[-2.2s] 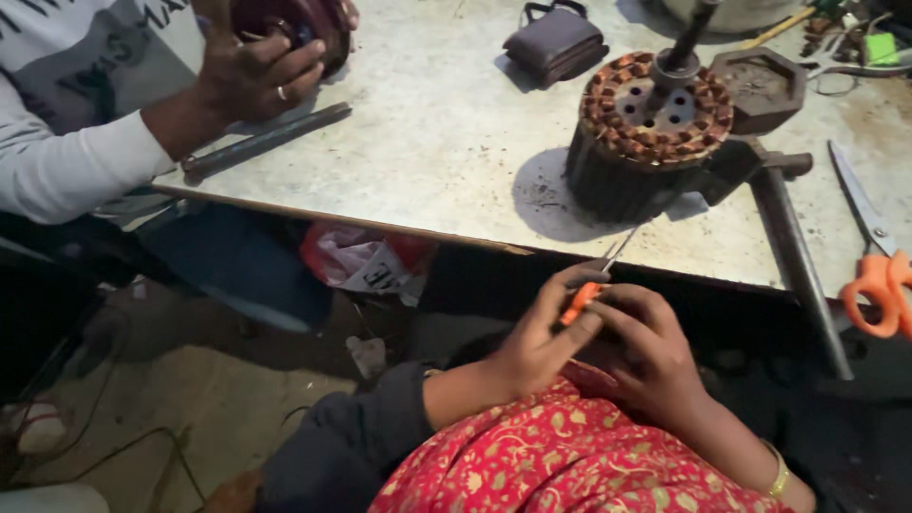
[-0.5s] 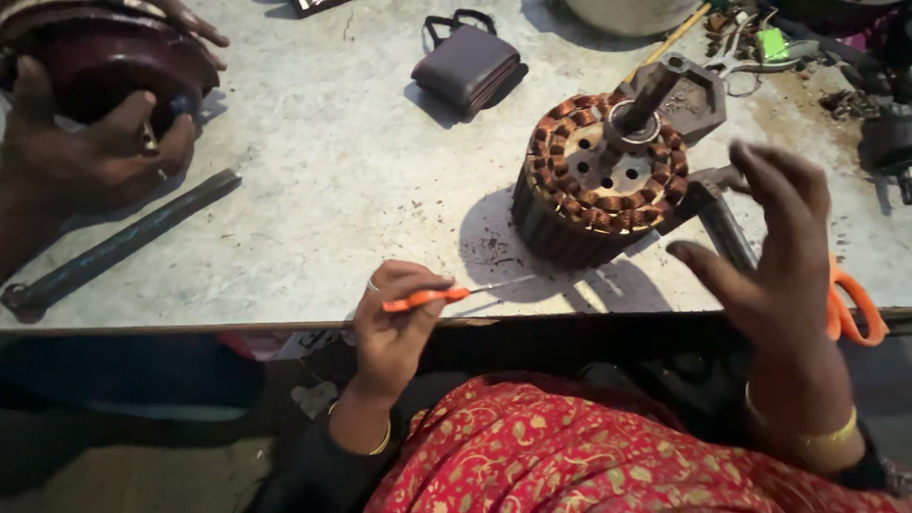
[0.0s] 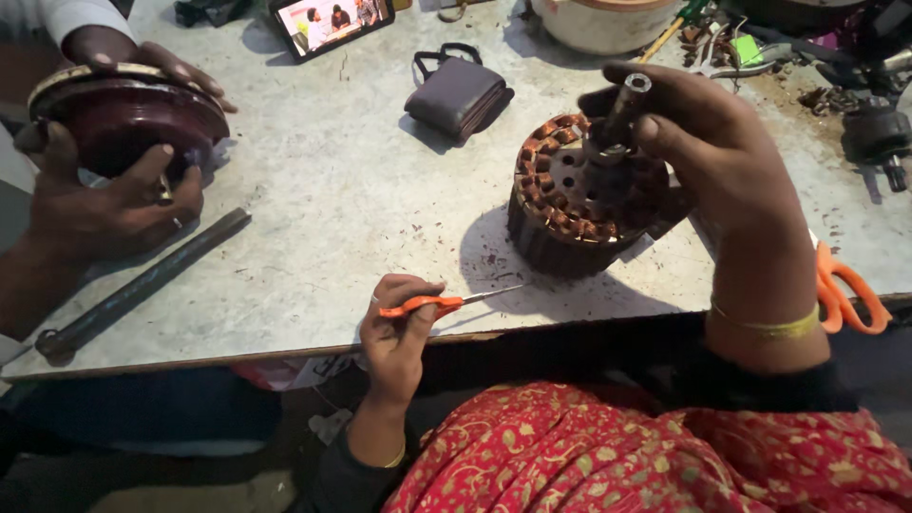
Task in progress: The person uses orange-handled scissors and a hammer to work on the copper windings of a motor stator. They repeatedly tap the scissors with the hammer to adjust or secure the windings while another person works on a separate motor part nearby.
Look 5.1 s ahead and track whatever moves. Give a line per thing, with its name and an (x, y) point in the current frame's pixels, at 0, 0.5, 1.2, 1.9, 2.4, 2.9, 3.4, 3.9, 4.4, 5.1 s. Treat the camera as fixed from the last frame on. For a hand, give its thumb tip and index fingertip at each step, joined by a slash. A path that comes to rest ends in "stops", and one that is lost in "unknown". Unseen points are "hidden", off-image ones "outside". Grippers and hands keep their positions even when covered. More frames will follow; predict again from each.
small orange-handled scissors: (450, 302) (442, 286) (435, 286) (424, 294) (463, 265) (457, 248) (460, 245) (436, 241) (477, 270) (484, 278)
left hand: (431, 304)/(432, 290) (426, 288)/(425, 274) (413, 285)/(419, 273) (383, 294)/(384, 277) (434, 270)/(429, 254) (431, 252)/(427, 233) (433, 248)/(430, 231) (388, 251)/(397, 223) (370, 315)/(445, 268) (378, 320)/(460, 274)
right hand: (638, 132)/(621, 82) (616, 114)/(617, 88) (634, 119)/(632, 88) (726, 242)/(740, 225) (615, 281)/(613, 262) (615, 283)/(615, 263) (619, 279)/(617, 262) (620, 262)/(619, 249) (500, 399)/(459, 329) (516, 402)/(486, 345)

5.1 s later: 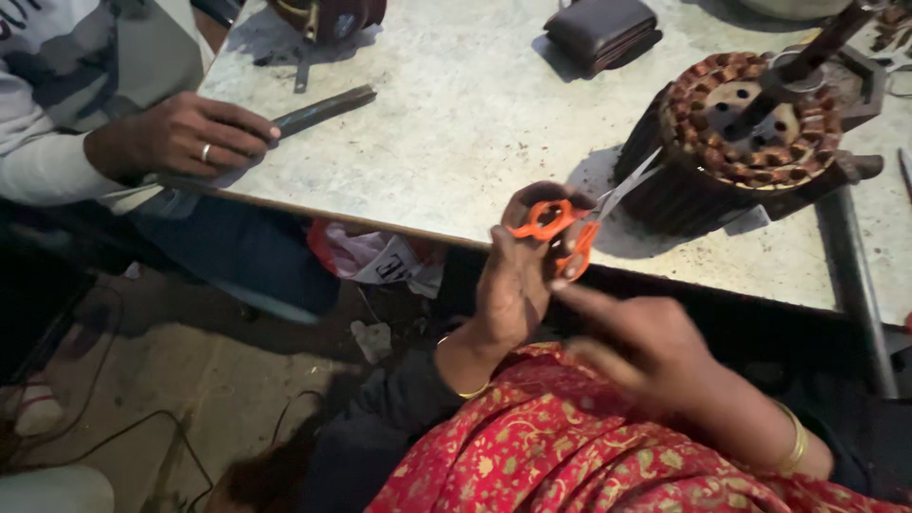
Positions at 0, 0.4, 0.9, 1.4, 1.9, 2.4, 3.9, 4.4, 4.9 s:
small orange-handled scissors: (587, 218) (568, 215) (591, 188) (591, 187) (591, 150) (592, 137) (599, 154) (615, 194) (605, 200)
left hand: (475, 231)/(561, 211) (491, 198)/(538, 195) (544, 187)/(580, 184) (559, 196)/(588, 187) (564, 147)/(588, 154) (555, 123)/(583, 136) (552, 127)/(588, 139) (580, 188)/(612, 174) (565, 240)/(590, 191)
right hand: (579, 349)/(567, 286) (808, 210)/(867, 178) (747, 214)/(808, 156) (744, 203)/(805, 152) (746, 204)/(806, 152) (746, 202)/(804, 152) (745, 207)/(807, 155) (743, 213)/(800, 159) (741, 214)/(799, 159)

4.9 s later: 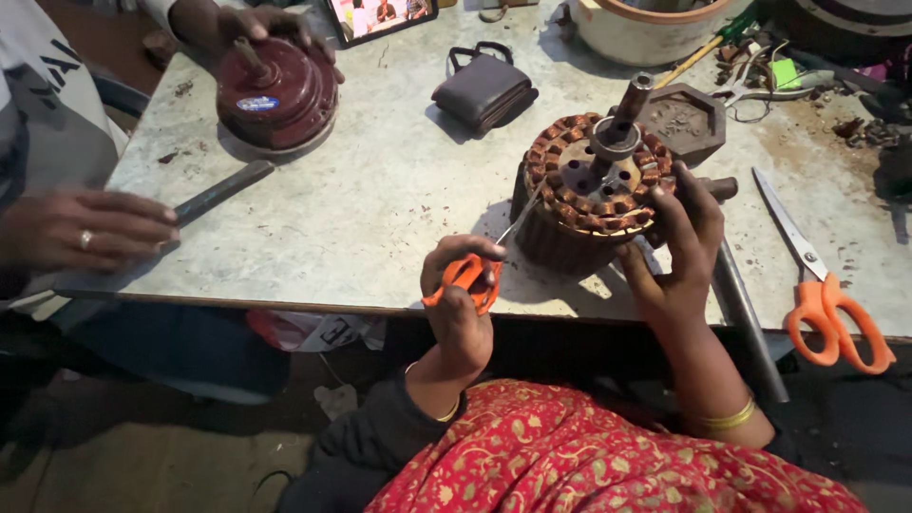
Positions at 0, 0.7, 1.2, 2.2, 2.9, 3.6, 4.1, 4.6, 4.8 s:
small orange-handled scissors: (489, 254) (490, 264) (497, 259) (493, 257) (476, 248) (476, 252) (470, 252) (497, 267) (519, 277)
left hand: (453, 298)/(478, 244) (463, 312)/(487, 261) (476, 312)/(491, 250) (511, 294)/(476, 241) (391, 284)/(480, 244) (375, 279)/(467, 264) (377, 267)/(462, 256) (435, 337)/(491, 270) (500, 378)/(514, 298)

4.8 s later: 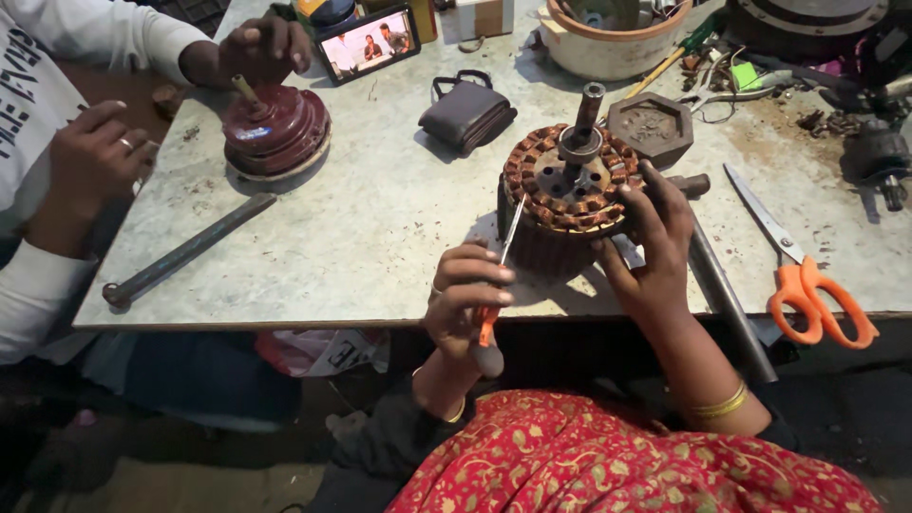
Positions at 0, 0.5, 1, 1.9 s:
left hand: (488, 361)/(498, 292) (426, 358)/(476, 294) (429, 356)/(476, 303) (487, 331)/(521, 282)

